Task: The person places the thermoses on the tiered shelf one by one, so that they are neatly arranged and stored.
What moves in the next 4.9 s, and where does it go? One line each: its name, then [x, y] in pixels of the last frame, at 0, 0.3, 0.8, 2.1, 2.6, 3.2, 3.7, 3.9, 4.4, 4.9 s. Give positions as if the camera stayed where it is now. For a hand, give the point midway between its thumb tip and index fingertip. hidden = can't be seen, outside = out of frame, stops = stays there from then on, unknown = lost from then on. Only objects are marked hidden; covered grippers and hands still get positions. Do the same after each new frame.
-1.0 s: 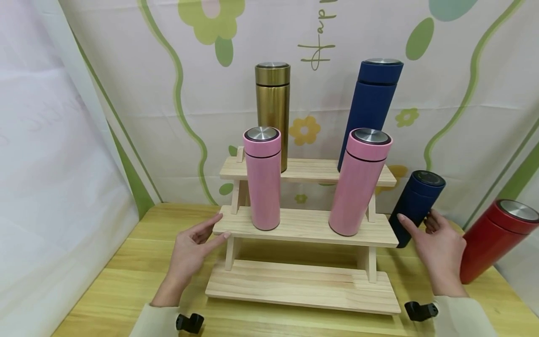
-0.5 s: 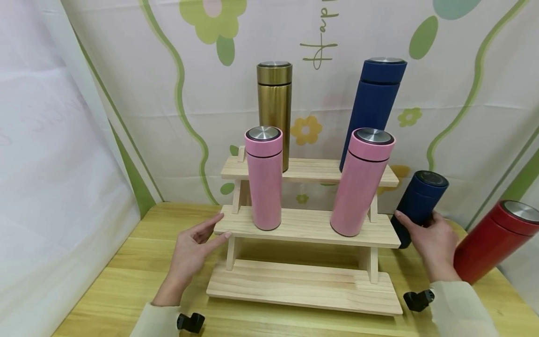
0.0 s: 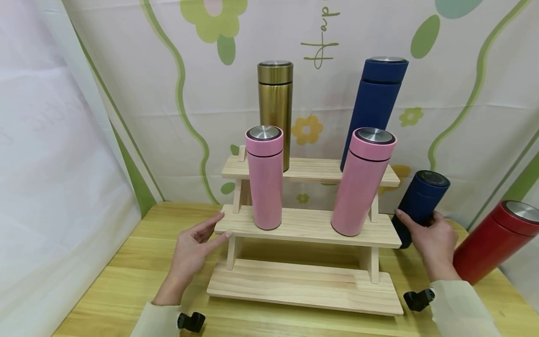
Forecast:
dark blue thermos with black lid top: [419, 208] [419, 208] [420, 210] [427, 226] [437, 232] [441, 241] [427, 245] [422, 247] [411, 252] [385, 251]
right hand: [415, 214] [414, 214] [414, 218] [420, 234] [432, 234] [437, 249] [425, 251] [421, 252] [412, 254] [385, 253]

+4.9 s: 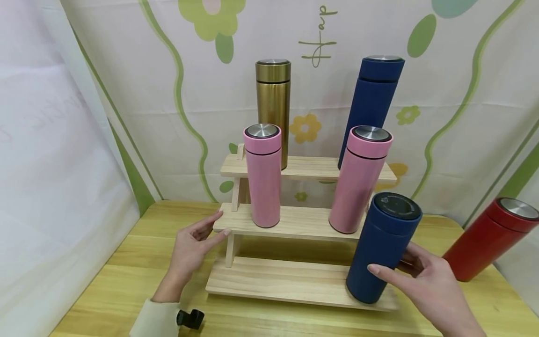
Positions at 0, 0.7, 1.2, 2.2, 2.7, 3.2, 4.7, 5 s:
dark blue thermos with black lid top: [382, 248] [334, 236] [303, 238] [266, 242] [262, 241] stops
right hand: [382, 250] [329, 240] [298, 243] [259, 247] [255, 247] [257, 248] [330, 256] [346, 254]

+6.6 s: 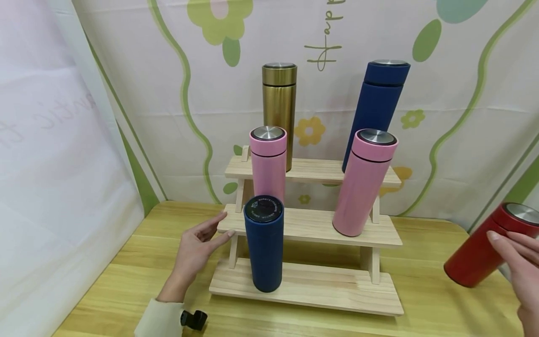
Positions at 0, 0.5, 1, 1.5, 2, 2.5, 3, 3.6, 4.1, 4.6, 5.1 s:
red thermos with silver lid top: [490, 245] [490, 245] [490, 245] [494, 243] [493, 243] [489, 243] [488, 234] [483, 225] [475, 231] [446, 235] [416, 243]
right hand: [507, 234] [521, 241] [502, 242] [492, 244] [494, 244] [491, 243] [484, 235] [477, 233] [458, 236] [435, 244] [410, 250]

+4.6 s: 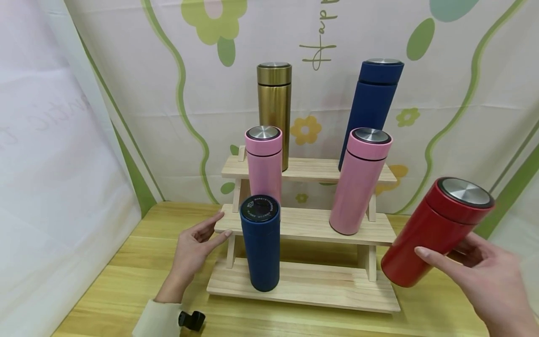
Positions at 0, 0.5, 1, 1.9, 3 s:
red thermos with silver lid top: [435, 232] [408, 240] [378, 246] [360, 248] hidden
right hand: [430, 242] [406, 247] [376, 253] [358, 257] unknown

